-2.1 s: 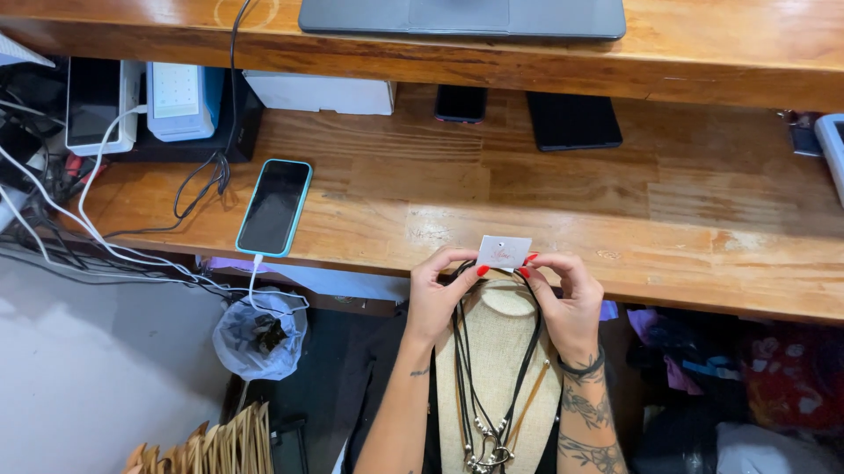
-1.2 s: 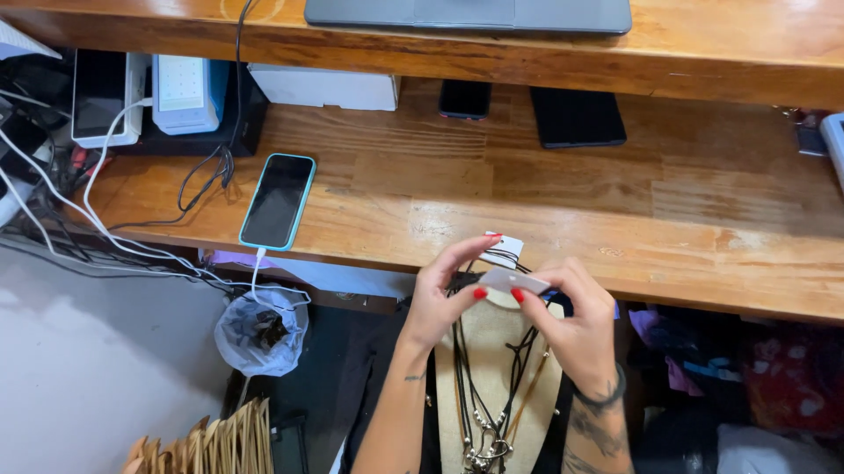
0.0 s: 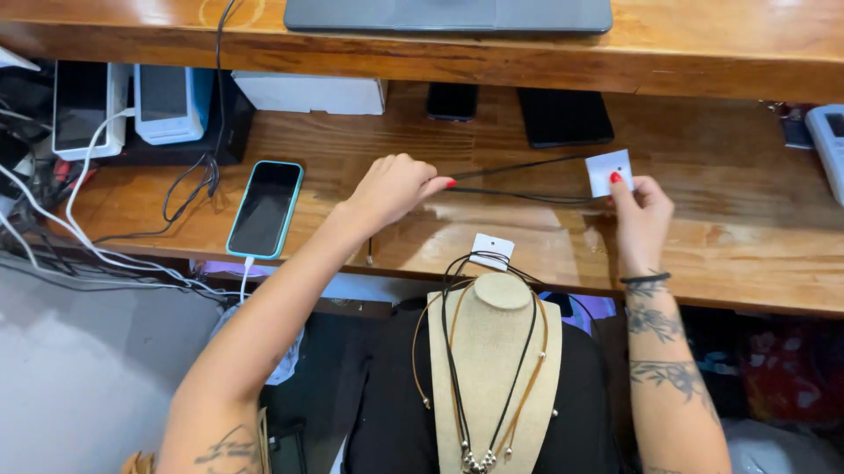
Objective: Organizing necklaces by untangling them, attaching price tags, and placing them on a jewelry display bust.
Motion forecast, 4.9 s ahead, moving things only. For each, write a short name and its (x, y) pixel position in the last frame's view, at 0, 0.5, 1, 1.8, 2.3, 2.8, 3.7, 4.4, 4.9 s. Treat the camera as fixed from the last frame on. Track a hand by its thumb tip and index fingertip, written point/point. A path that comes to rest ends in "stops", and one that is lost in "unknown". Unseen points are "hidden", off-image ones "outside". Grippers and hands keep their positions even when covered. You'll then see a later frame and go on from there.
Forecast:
black cord necklace with heart pendant and tag: (494, 182) (490, 179) (483, 178) stops
black cord necklace with starfish pendant and tag: (488, 362) (488, 362) (488, 362) (491, 361) (530, 447) (534, 433) (474, 226) (466, 210) (465, 213)
left hand: (450, 182)/(420, 194) (450, 174)/(428, 175) (447, 167)/(436, 163) (487, 260)/(491, 232) (566, 349)/(554, 346) (493, 318)/(480, 318) (376, 208)/(372, 206) (366, 197)/(362, 188) (460, 289)/(456, 296)
right hand: (615, 177)/(615, 185) (598, 178)/(602, 186) (592, 188)/(610, 188) (625, 184)/(630, 180) (541, 435)/(490, 327) outside (559, 252)/(561, 263) (552, 225)/(550, 205) (529, 293)/(517, 285)

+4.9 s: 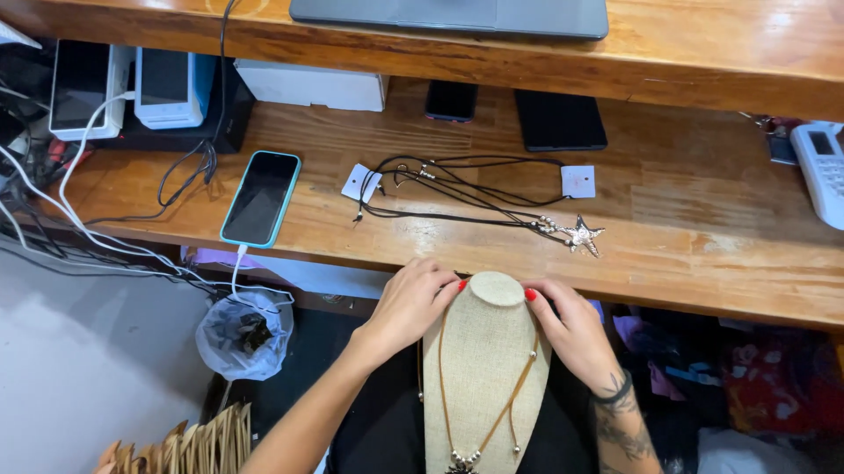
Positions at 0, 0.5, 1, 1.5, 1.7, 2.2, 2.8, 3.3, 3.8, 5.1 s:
brown cord necklace with sun pendant: (484, 379) (477, 378) (484, 395) outside (541, 449) (522, 294) (506, 253) (510, 260) (497, 265) (444, 259)
beige linen jewelry display bust: (487, 374) (487, 374) (487, 374) (487, 374) (487, 374) (487, 374) (487, 374) (487, 374) (490, 390) (480, 393)
left hand: (460, 284)/(455, 291) (462, 282)/(450, 284) (493, 327)/(492, 346) (532, 440)/(547, 382) outside (440, 323)/(446, 349) (475, 256)/(462, 270) (477, 261)/(469, 253) (472, 312)/(480, 298) (426, 275)/(437, 263)
right hand: (527, 290)/(515, 283) (522, 279)/(520, 251) (549, 318)/(556, 298) (533, 437)/(544, 440) (582, 408)/(586, 423) (682, 213)/(671, 237) (621, 233)/(615, 244) (617, 251)/(624, 253) (603, 310)/(570, 284) (524, 323)/(525, 298)

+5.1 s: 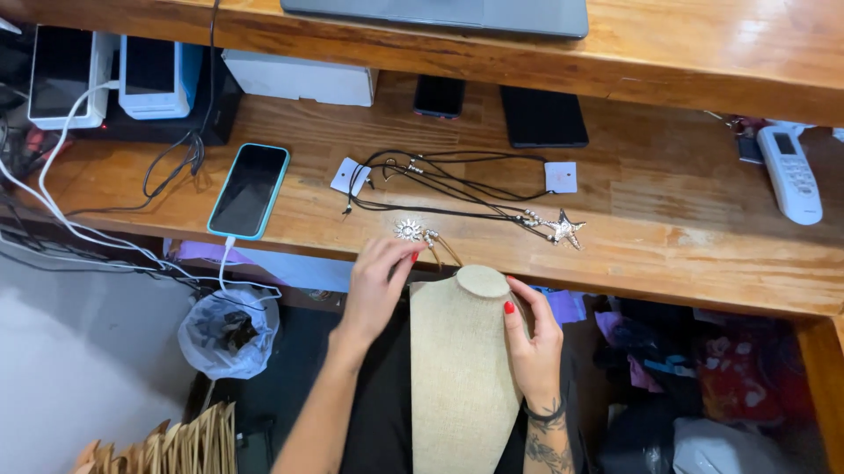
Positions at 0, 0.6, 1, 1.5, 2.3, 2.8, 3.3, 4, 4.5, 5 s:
brown cord necklace with sun pendant: (433, 242) (452, 258) (464, 249) (515, 216) (536, 406) (512, 369) (499, 355) (496, 418) (485, 416) (530, 405)
left hand: (414, 258)/(426, 246) (460, 253)/(448, 246) (459, 240)/(448, 236) (497, 181)/(480, 186) (486, 459)/(486, 441) (531, 396)/(550, 410) (509, 381)/(530, 370) outside/(534, 386) (527, 461)/(495, 450) (510, 393)/(495, 385)
right hand: (509, 304)/(510, 281) (520, 291)/(511, 276) (507, 248)/(498, 229) (582, 223)/(570, 216) (650, 358)/(596, 396) (640, 295)/(594, 270) (539, 374)/(530, 368) (519, 430)/(526, 414) (502, 445)/(542, 411) (549, 420)/(545, 342)

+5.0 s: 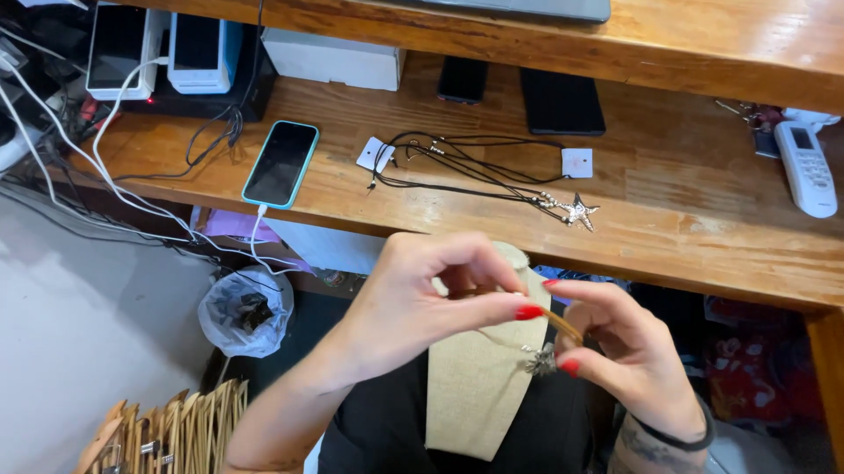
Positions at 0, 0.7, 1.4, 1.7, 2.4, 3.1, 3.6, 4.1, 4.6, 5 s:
black cord necklace with starfish pendant and tag: (472, 183) (472, 183) (472, 183) (472, 183) (469, 181) (503, 172) (683, 136) (753, 457) (494, 352) (487, 324)
brown cord necklace with sun pendant: (543, 332) (535, 436) (488, 332) (488, 335) (491, 363) stops
left hand: (528, 306)/(515, 302) (499, 412)/(506, 414) (491, 233)/(483, 238) (488, 236)/(481, 241) (382, 172)/(360, 157) (478, 133)/(477, 107) (753, 69)/(766, 12) outside/(688, 472) (523, 235)/(524, 228) (503, 211)/(493, 208)
right hand: (559, 358)/(557, 291) (644, 451)/(631, 463) (522, 243)/(521, 243) (525, 249)/(524, 241) (574, 287)/(568, 278) (553, 171)/(565, 135) (842, 9)/(798, 78) (785, 468)/(717, 422) (552, 237)/(540, 226) (509, 216)/(511, 214)

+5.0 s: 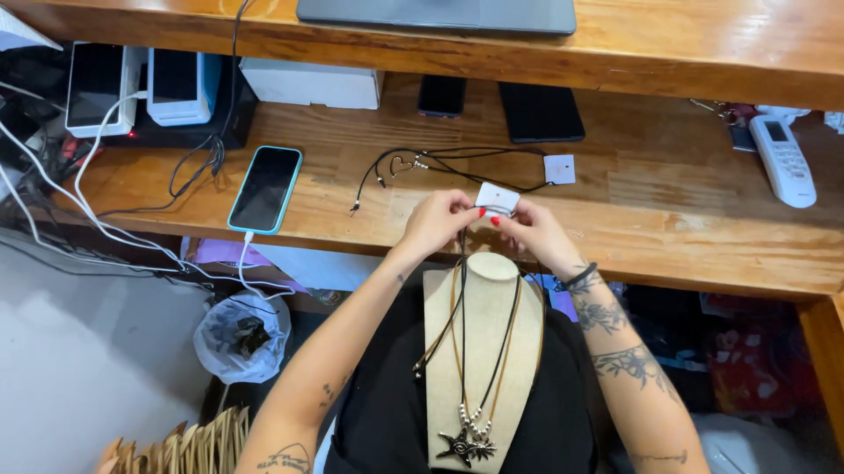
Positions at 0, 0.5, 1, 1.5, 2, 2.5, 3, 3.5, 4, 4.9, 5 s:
black cord necklace with heart pendant and tag: (464, 163) (464, 163) (443, 151) (505, 155) (784, 443) (495, 369) (484, 327) (480, 333) (480, 333) (477, 345) (479, 346)
black cord necklace with starfish pendant and tag: (480, 329) (474, 358) stops
left hand: (487, 215)/(478, 213) (452, 200)/(452, 207) (443, 196)/(446, 198) (545, 7)/(539, 45) outside/(682, 456) (518, 281)/(508, 292) (485, 228)/(482, 226) (441, 272)/(436, 277) (455, 415)/(440, 418) (471, 403)/(470, 395) (471, 401)/(466, 400)
right hand: (494, 220)/(496, 218) (562, 173)/(588, 158) (529, 132)/(537, 126) outside/(583, 28) (727, 362)/(708, 357) (536, 285)/(529, 219) (502, 231)/(505, 198) (526, 277)/(522, 270) (520, 414)/(518, 414) (488, 399)/(479, 390) (490, 402)/(480, 396)

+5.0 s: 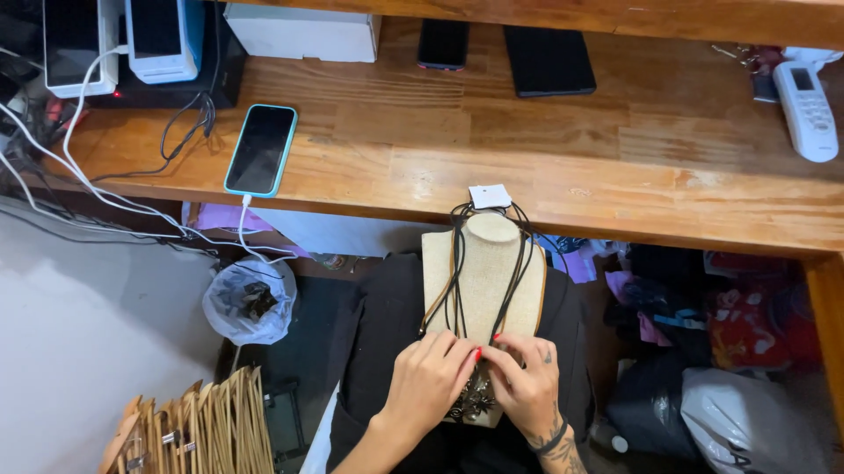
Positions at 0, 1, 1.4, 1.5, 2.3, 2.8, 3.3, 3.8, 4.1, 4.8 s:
black cord necklace with heart pendant and tag: (483, 299) (483, 299) (483, 291) (484, 291) (503, 352) (525, 149) (494, 102) (488, 125) (483, 117) (483, 117)
black cord necklace with starfish pendant and tag: (475, 316) (475, 316) (475, 316) (475, 316) (475, 316) (475, 316) (475, 316) (475, 316) (475, 316) (475, 296)
left hand: (474, 351)/(470, 351) (453, 344)/(435, 370) (455, 342)/(438, 367) (456, 341)/(439, 366) (510, 436)/(523, 294) (451, 239)/(471, 254) (445, 99)/(430, 121) (459, 108)/(443, 104) (471, 149)/(466, 136) (494, 193)/(489, 180)
right hand: (493, 352)/(483, 347) (538, 204)/(543, 191) (491, 195)/(502, 173) (499, 190)/(502, 179) (545, 314)/(555, 299) outside (610, 101)/(617, 100) (604, 127)/(621, 126) (635, 124)/(647, 117) (643, 126)/(654, 118)

